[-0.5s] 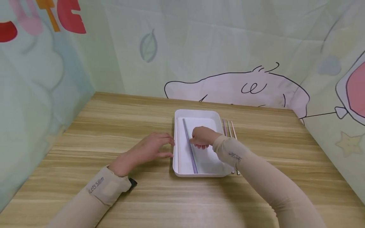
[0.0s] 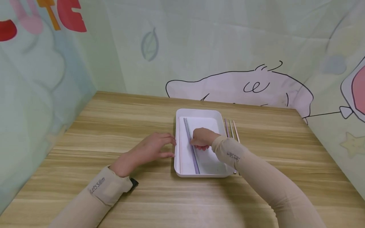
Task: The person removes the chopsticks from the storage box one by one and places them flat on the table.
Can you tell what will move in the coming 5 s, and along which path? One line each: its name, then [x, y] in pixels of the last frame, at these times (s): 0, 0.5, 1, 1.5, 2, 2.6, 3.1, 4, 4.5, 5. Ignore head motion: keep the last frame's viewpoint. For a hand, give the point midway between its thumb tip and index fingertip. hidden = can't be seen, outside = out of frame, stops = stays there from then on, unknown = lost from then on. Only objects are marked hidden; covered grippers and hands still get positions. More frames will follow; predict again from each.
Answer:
pale green chopstick: [192, 144] [192, 144] [193, 145] [195, 144] [197, 142] [202, 141] [207, 140] [217, 138] [222, 138] [227, 138]
right hand: [189, 144] [189, 144] [189, 144] [189, 143] [191, 142] [196, 141] [201, 140] [211, 138] [216, 137] [221, 138]

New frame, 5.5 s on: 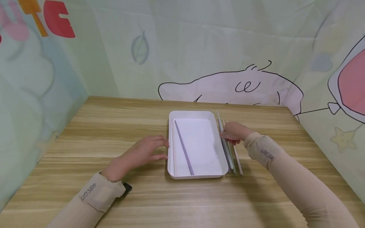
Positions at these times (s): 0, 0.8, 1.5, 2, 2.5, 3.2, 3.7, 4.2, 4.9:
pale green chopstick: [224, 139] [231, 142] [238, 146] stops
right hand: [218, 138] [224, 142] [231, 145] [231, 146] [231, 147] [231, 147] [231, 146] [230, 142] [220, 137]

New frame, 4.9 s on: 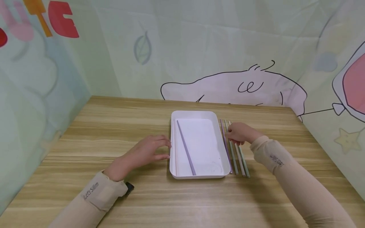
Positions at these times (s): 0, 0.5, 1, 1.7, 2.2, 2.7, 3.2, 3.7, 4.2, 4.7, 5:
purple chopstick: [185, 147] [185, 147] [185, 147] [185, 147] [185, 146] [186, 146] [190, 146] [196, 143] [202, 141] [208, 140] [211, 140]
right hand: [222, 137] [210, 137] [196, 138] [182, 145] [181, 145] [181, 145] [185, 144] [190, 142] [196, 140] [201, 139] [205, 138]

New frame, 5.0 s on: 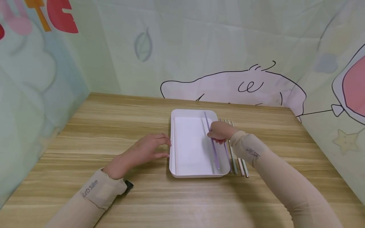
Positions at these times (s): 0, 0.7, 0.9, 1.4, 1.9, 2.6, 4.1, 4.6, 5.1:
purple chopstick: [212, 139] [219, 139] [220, 138] [226, 138] [230, 139] [238, 144] [244, 148] stops
right hand: [205, 137] [212, 137] [214, 137] [218, 136] [223, 138] [231, 141] [236, 146] stops

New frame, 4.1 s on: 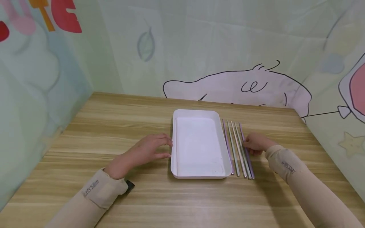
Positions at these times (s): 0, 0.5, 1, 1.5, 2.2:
right hand: [239, 147] [239, 148] [239, 146] [233, 141] [219, 135]

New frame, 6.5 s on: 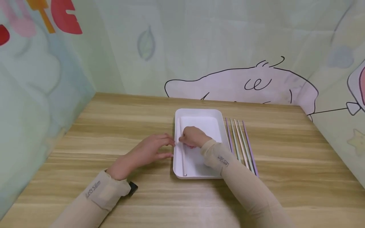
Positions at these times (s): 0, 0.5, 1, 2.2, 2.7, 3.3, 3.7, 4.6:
pale pink chopstick: [182, 145] [188, 144] [196, 142] [213, 137] [221, 137] [231, 139] [238, 140] [252, 146]
right hand: [176, 141] [182, 141] [190, 138] [206, 135] [213, 135] [225, 136] [231, 138] [244, 143]

